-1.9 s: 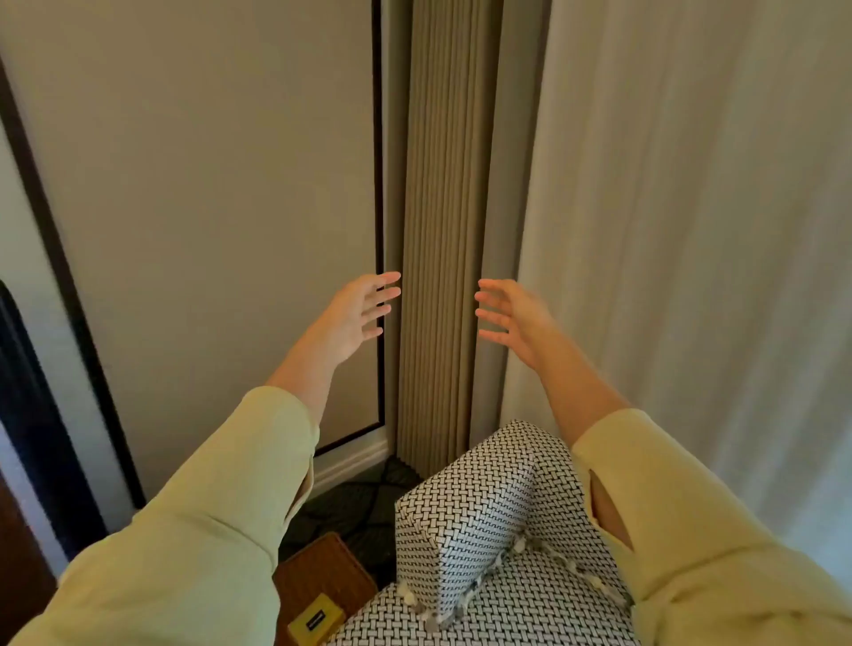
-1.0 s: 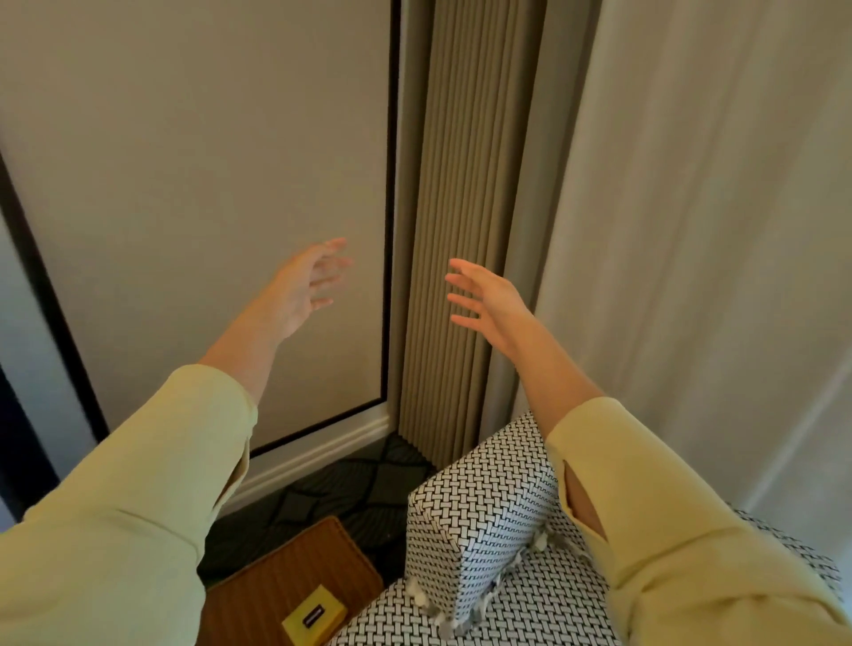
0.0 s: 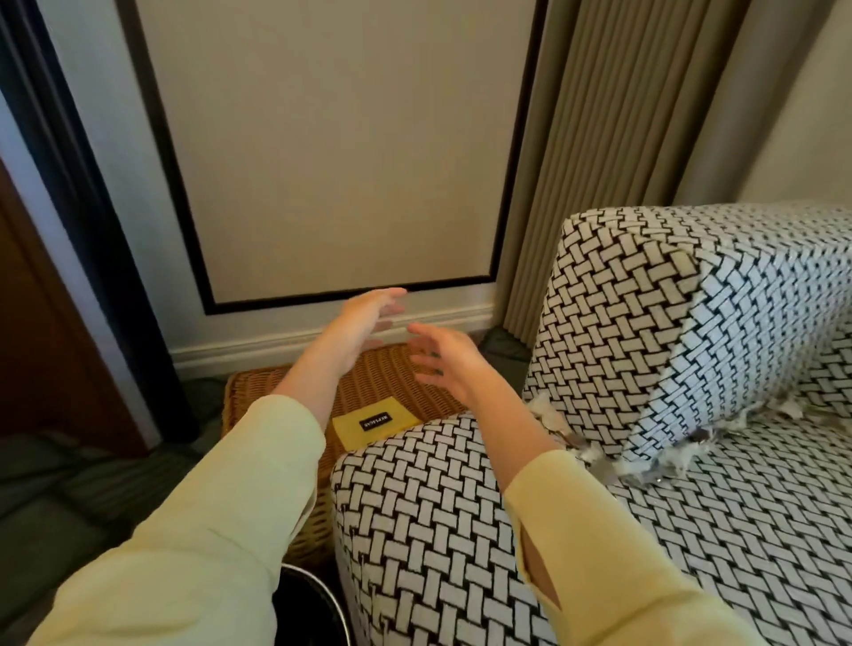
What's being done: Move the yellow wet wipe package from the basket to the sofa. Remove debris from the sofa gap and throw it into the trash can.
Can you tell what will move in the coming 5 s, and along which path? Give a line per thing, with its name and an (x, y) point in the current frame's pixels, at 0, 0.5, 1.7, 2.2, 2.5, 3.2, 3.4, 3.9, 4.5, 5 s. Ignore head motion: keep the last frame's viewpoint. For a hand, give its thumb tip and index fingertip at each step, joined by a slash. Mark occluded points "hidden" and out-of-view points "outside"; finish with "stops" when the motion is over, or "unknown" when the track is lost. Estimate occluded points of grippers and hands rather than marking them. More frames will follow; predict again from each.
yellow wet wipe package: (375, 426) (376, 425) (535, 572) (549, 582) stops
handful of coins and small metal bits: (602, 469) (602, 469) (602, 469) (602, 469) (587, 451) (635, 447) (645, 465) hidden hidden (736, 468)
left hand: (392, 296)/(408, 290) (361, 404)/(349, 405) (530, 408)/(522, 390) (567, 427)/(565, 421) (571, 431)/(574, 421) (598, 429)/(592, 428) (640, 445)/(633, 441) (627, 460)/(625, 459) (659, 510)/(650, 501) (662, 500)/(656, 479)
right hand: (411, 327)/(405, 328) (401, 400)/(407, 397) (517, 513)/(520, 489) (659, 469)/(660, 483) (589, 473)/(601, 476) (631, 449)/(623, 450) (638, 438)/(618, 443) (671, 454)/(635, 451) (638, 463)/(650, 466) (719, 445)/(724, 460)

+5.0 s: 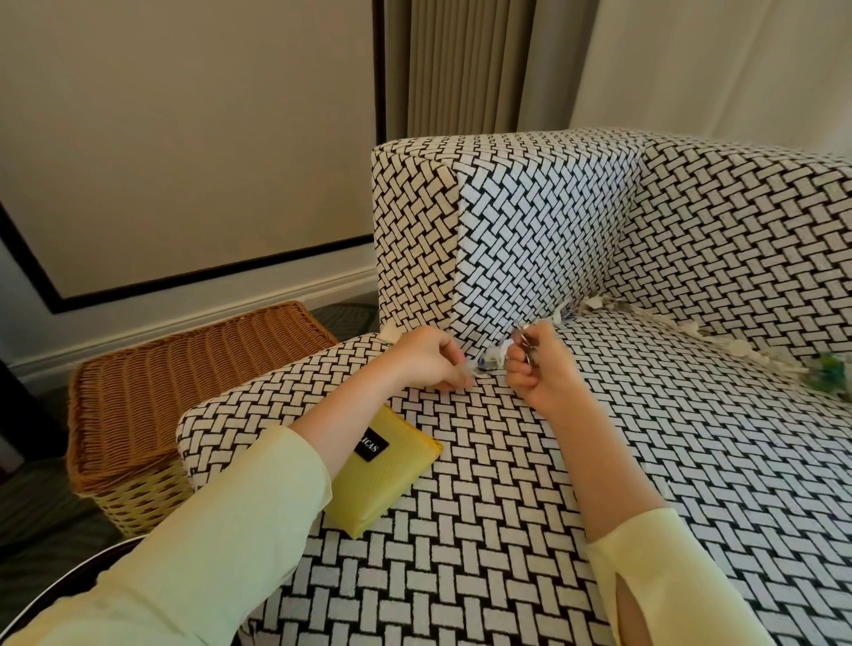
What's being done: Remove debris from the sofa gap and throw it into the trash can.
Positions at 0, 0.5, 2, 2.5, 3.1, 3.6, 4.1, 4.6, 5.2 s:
yellow wet wipe package: (373, 466) (373, 466) (373, 466) (373, 466) (373, 466) (356, 463) (378, 395) (370, 378) (336, 417)
handful of coins and small metal bits: (527, 346) (518, 349) (464, 378) (455, 378) (443, 378) (433, 379) (435, 325) hidden hidden
left hand: (475, 384)/(469, 367) (461, 368)/(473, 375) (448, 356)/(483, 352) (412, 407)/(425, 381) (463, 365)/(460, 351) (386, 419)/(381, 402) (384, 344)/(379, 334) (370, 328)/(364, 322) (369, 341)/(370, 340)
right hand: (520, 332)/(518, 341) (500, 340)/(497, 347) (451, 348)/(435, 335) (435, 350)/(438, 358) (444, 358)/(423, 350) (420, 356)/(410, 355) (413, 312)/(393, 301) (374, 294)/(362, 316) (381, 321)/(360, 300)

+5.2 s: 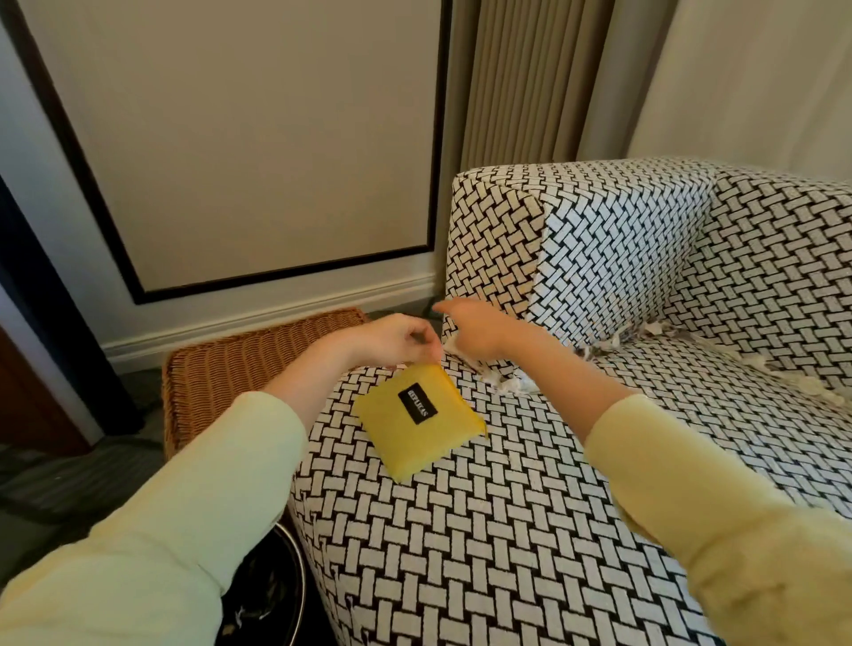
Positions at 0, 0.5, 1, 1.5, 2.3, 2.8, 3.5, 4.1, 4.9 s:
wad of crumpled tissues and wrappers: (515, 382) (515, 382) (515, 382) (515, 382) (556, 377) (571, 367) (604, 340) (555, 354) (521, 364)
left hand: (444, 352)/(443, 351) (417, 326)/(423, 301) (432, 329)/(446, 301) (473, 372)/(489, 374) (509, 403)/(529, 393) (537, 385)/(553, 373) (521, 385)/(538, 366) (538, 335)/(576, 341) (503, 345)/(500, 355)
right hand: (454, 334)/(433, 313) (430, 353)/(433, 347) (448, 378)/(461, 377) (468, 386)/(468, 360) (521, 376)/(568, 344) (544, 373)/(558, 380) (587, 312)/(581, 314) (541, 330)/(547, 341) (523, 379)/(561, 371)

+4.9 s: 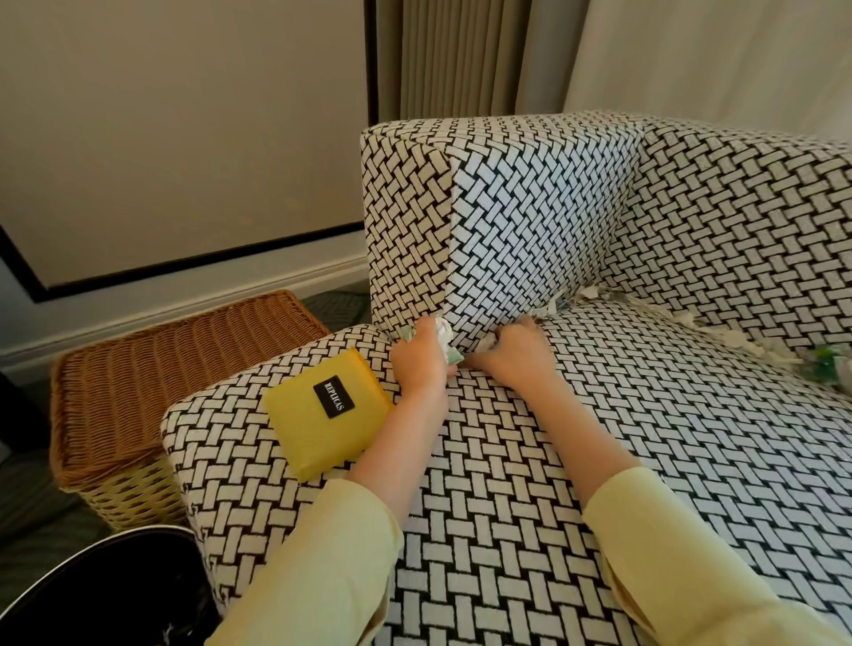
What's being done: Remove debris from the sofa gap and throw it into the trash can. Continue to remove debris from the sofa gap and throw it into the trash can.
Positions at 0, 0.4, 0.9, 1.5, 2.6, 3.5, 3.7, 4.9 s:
wad of crumpled tissues and wrappers: (443, 340) (466, 347) (500, 331) (480, 334) (30, 467) outside outside hidden
left hand: (429, 321)/(430, 331) (451, 330)/(455, 340) (480, 333)/(492, 332) (461, 302)/(502, 310) (43, 416)/(87, 417) (67, 550)/(84, 558) (73, 524)/(82, 531) (375, 323)/(404, 326)
right hand: (456, 354)/(496, 343) (500, 327)/(504, 341) (540, 284)/(538, 286) (482, 303)/(480, 318) (50, 443)/(30, 429) (112, 554)/(129, 547) (77, 528)/(108, 508) (381, 353)/(420, 370)

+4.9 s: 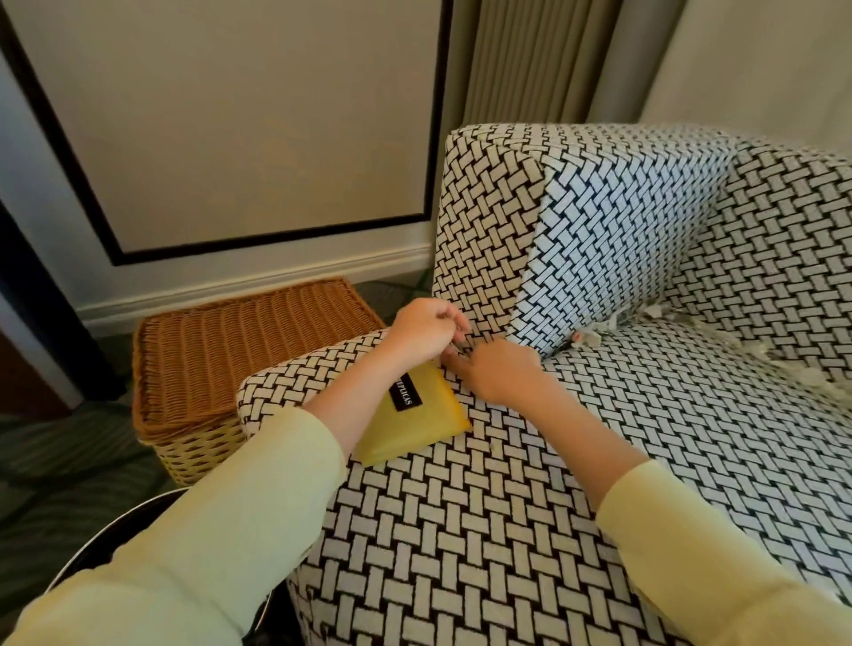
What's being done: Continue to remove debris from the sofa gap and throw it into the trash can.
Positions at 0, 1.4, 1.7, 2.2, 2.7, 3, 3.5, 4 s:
crumpled white tissue with yellow marks: (599, 329) (599, 329) (609, 323) (620, 315) (647, 297) (653, 295) (663, 299) (612, 337)
left hand: (443, 321)/(471, 327) (582, 368)/(571, 336) (577, 361)/(592, 339) (579, 360)/(596, 337) (585, 360)/(600, 337) (580, 362)/(602, 339) (577, 294)/(607, 311) (581, 301)/(608, 329)
right hand: (443, 350)/(477, 371) (570, 331)/(600, 325) (581, 329)/(589, 325) (613, 322)/(603, 336) (641, 298)/(629, 301) (643, 300)/(626, 293) (637, 304)/(636, 297) (569, 334)/(572, 348)

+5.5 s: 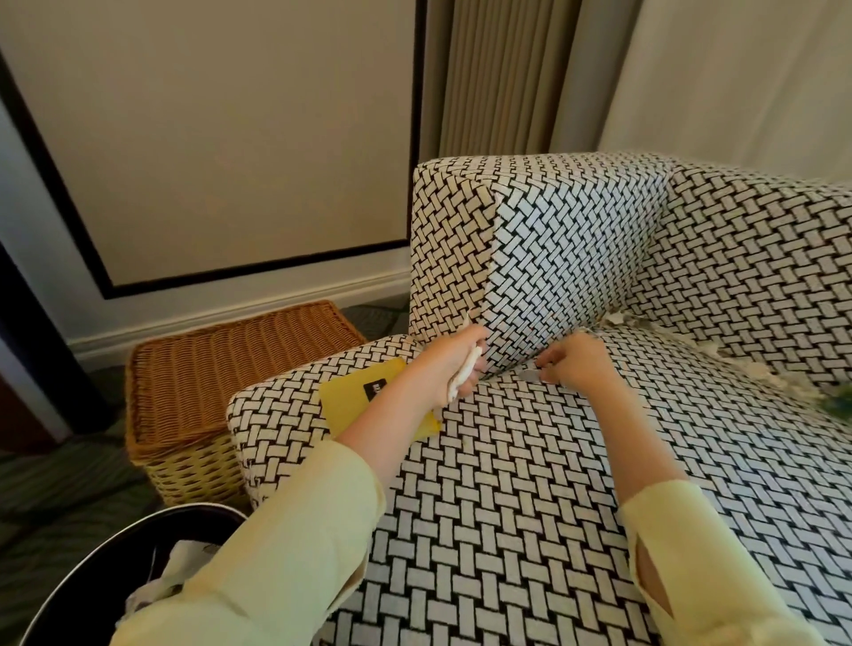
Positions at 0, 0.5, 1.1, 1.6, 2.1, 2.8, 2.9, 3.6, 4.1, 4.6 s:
crumpled white tissue with yellow marks: (465, 369) (475, 370) (465, 364) (479, 371) (507, 379) (331, 319) (270, 339) (159, 598) (152, 631) hidden
silver coin: (528, 376) (528, 376) (536, 387) (542, 396) stops
left hand: (489, 333)/(483, 353) (492, 336)/(494, 354) (481, 331)/(482, 349) (497, 342)/(498, 356) (525, 349)/(528, 363) (320, 279)/(341, 300) (254, 298)/(277, 316) (132, 512)/(129, 541) unknown
right hand: (536, 369)/(534, 362) (528, 342)/(525, 344) (506, 366)/(518, 359) (530, 381)/(539, 382) (551, 382)/(556, 378) (325, 303)/(315, 304) (257, 331)/(249, 326) (165, 516)/(161, 524) unknown

